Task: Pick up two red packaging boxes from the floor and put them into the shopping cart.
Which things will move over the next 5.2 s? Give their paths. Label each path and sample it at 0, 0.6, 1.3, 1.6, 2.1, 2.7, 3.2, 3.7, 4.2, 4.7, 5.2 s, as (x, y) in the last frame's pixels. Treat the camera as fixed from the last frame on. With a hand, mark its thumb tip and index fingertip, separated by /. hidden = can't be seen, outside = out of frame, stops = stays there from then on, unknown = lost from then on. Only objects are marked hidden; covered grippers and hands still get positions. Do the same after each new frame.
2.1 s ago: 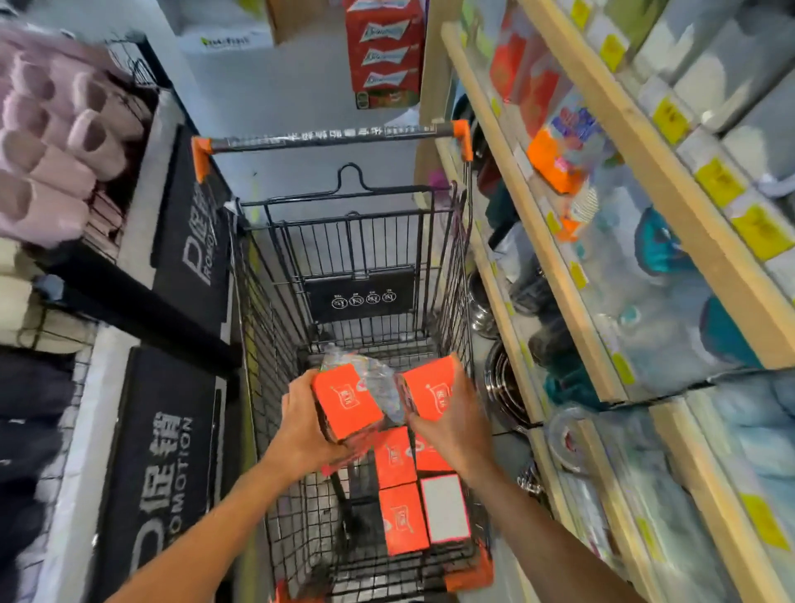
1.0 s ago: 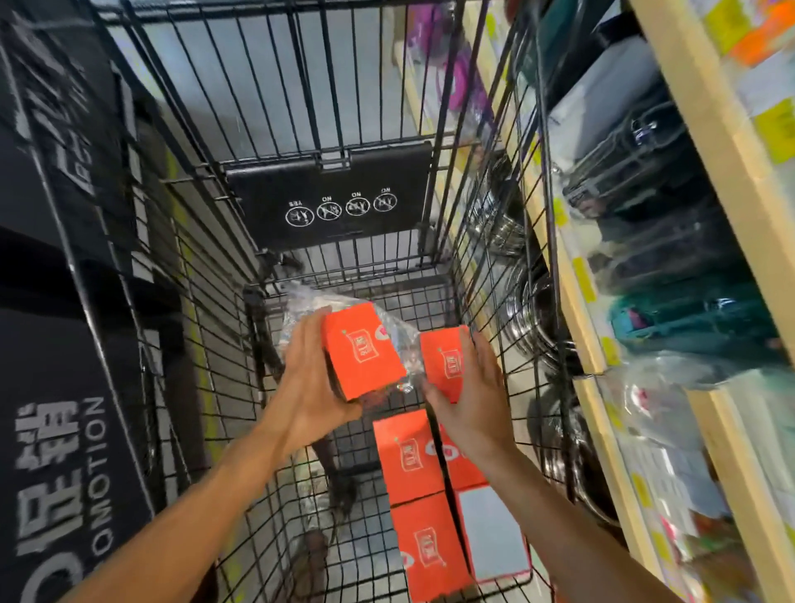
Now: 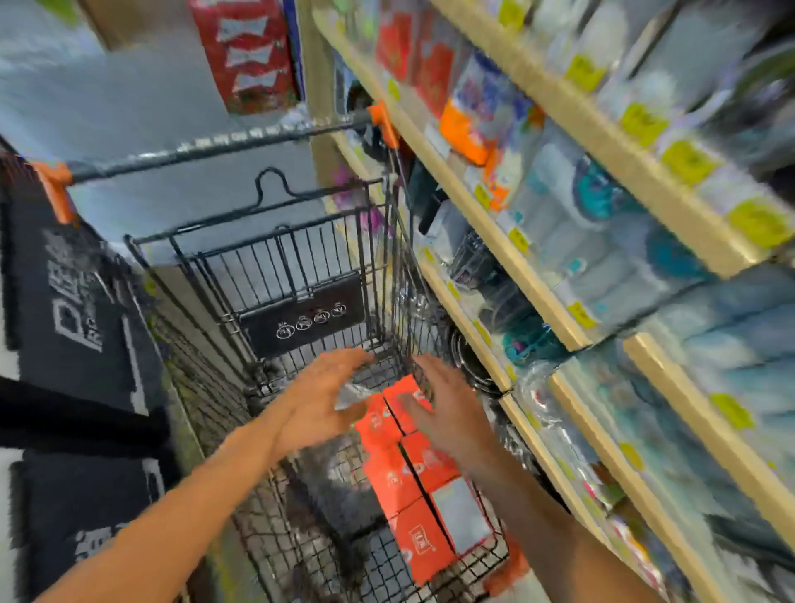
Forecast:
left hand: (371, 404)/(369, 354) outside/(728, 488) unknown
right hand: (403, 392)/(416, 351) outside unknown

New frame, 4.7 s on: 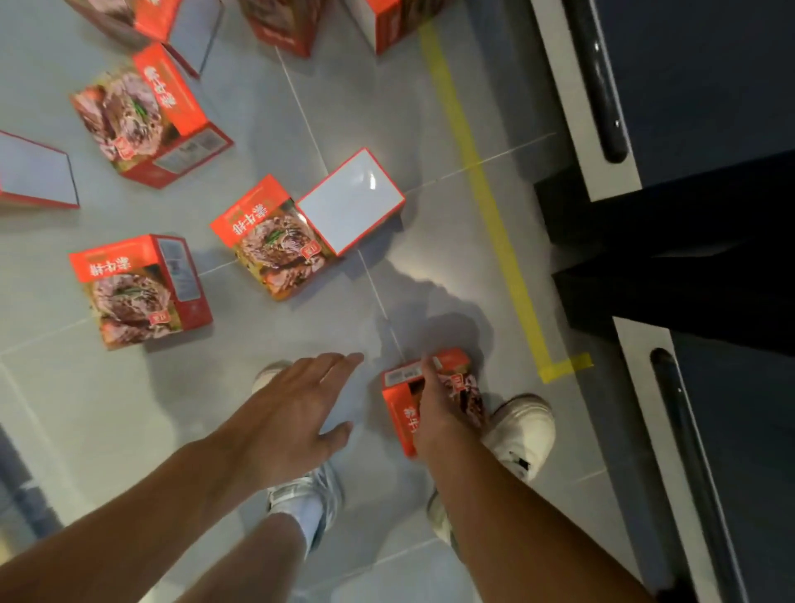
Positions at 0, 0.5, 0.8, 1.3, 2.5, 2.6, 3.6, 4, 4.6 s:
red packaging box: (430, 395) (429, 341) (420, 256) (487, 250) hidden hidden hidden hidden hidden
red packaging box: (352, 203) (352, 203) (352, 203) (369, 190) hidden hidden hidden hidden hidden
left hand: (356, 421)/(364, 348) (300, 362)/(296, 286) (332, 226)/(286, 167) (400, 214)/(353, 142) unknown
right hand: (425, 349)/(425, 403) (382, 374)/(480, 312) (374, 315)/(479, 217) (437, 321)/(553, 215) unknown

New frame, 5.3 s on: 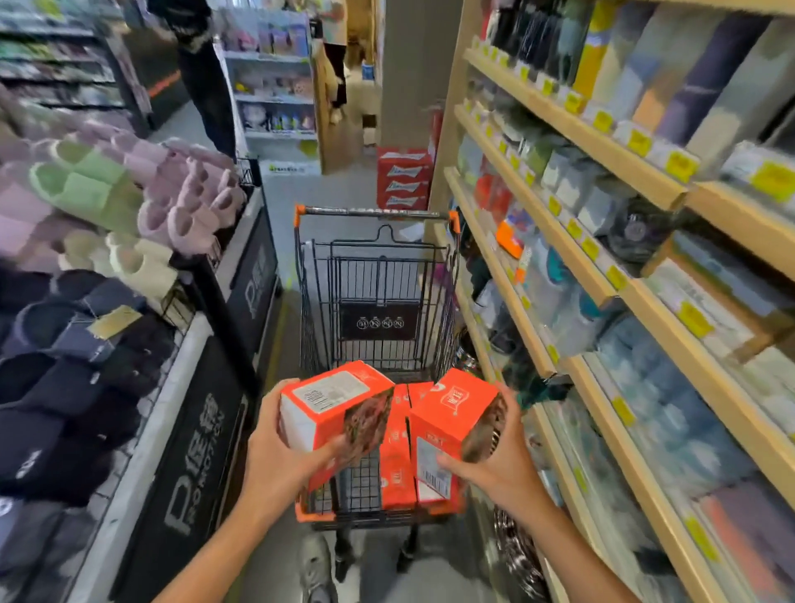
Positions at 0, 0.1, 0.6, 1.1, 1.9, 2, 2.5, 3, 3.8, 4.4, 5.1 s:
red packaging box: (455, 429) (438, 404) (405, 336) (408, 329) (412, 354) (411, 353) (411, 353) (411, 353) (411, 353) (411, 353) hidden
red packaging box: (337, 413) (332, 383) (335, 321) (355, 326) (360, 349) (362, 348) (372, 352) (376, 341) (394, 367) (410, 362) (410, 362)
left hand: (349, 444)/(305, 382) (344, 409)/(306, 358) (341, 335)/(316, 311) (365, 340)/(340, 320) (365, 361)/(347, 340) (367, 360)/(348, 339) (370, 348)/(356, 336) (353, 342)/(340, 334) (346, 350)/(341, 337) (347, 311)/(357, 277) (479, 370)/(509, 313)
right hand: (437, 463)/(496, 382) (421, 437)/(477, 365) (397, 363)/(425, 323) (408, 347)/(421, 313) (407, 376)/(403, 347) (394, 370)/(394, 343) (379, 355)/(383, 333) (378, 339)/(390, 324) (377, 370)/(401, 348) (392, 327)/(402, 309) (550, 416)/(580, 369)

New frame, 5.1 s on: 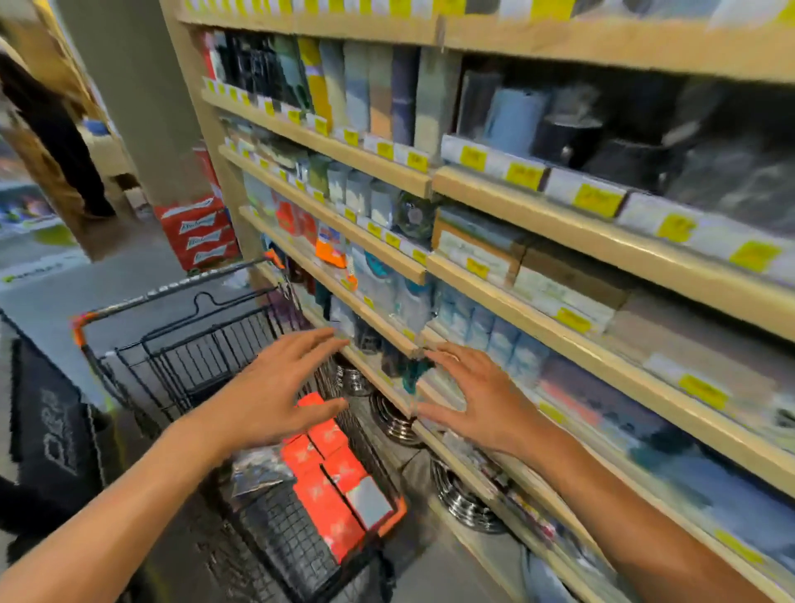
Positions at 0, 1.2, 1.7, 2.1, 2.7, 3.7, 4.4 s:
left hand: (346, 402)/(348, 336) outside unknown

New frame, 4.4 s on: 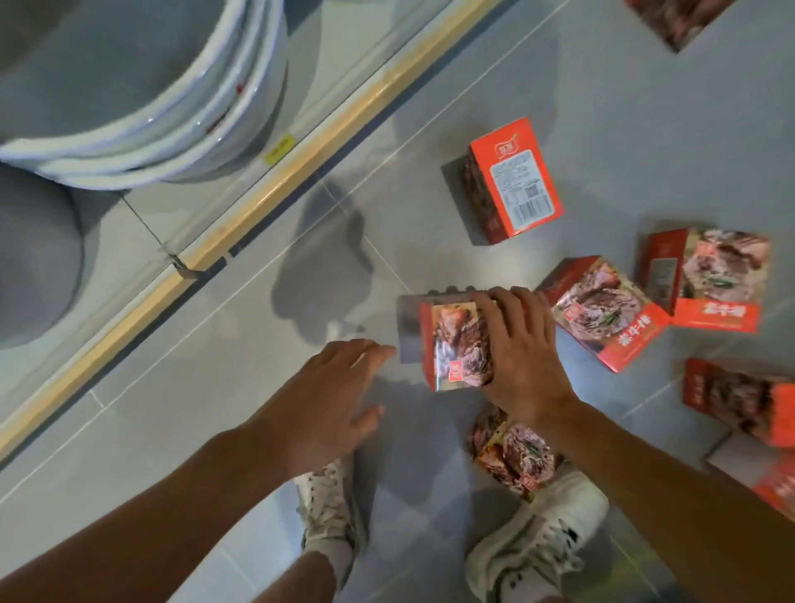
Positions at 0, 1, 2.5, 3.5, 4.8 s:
red packaging box: (460, 342) (700, 514) hidden hidden hidden
left hand: (387, 404)/(397, 342) (505, 428)/(538, 448) unknown
right hand: (462, 374)/(477, 298) (678, 552)/(784, 516) unknown

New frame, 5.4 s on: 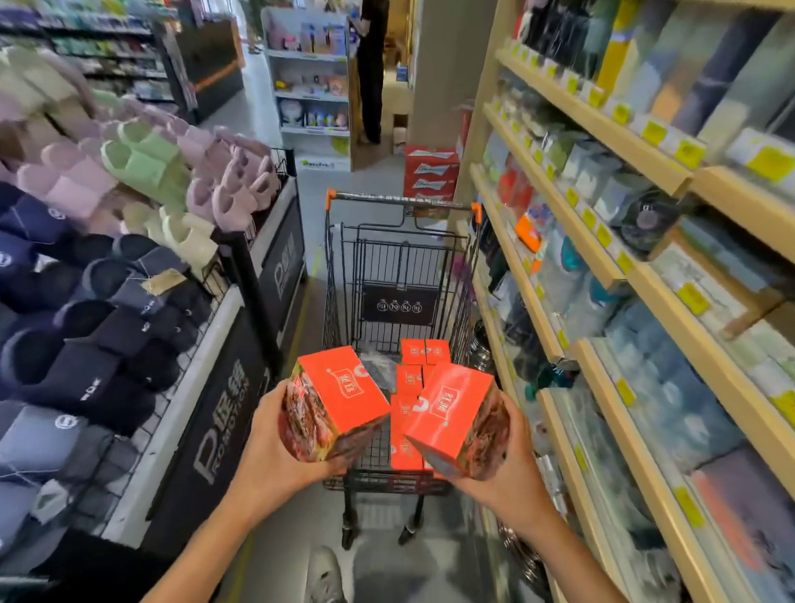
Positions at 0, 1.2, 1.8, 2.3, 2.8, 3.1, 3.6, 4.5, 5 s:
red packaging box: (457, 420) (441, 302) (425, 320) (414, 332) (396, 335) (369, 317) (371, 356) (371, 348) (371, 348)
red packaging box: (333, 404) (381, 324) (388, 341) (393, 352) stops
left hand: (352, 467)/(307, 378) (383, 335)/(378, 305) unknown
right hand: (439, 476)/(494, 388) (432, 313)/(458, 294) unknown

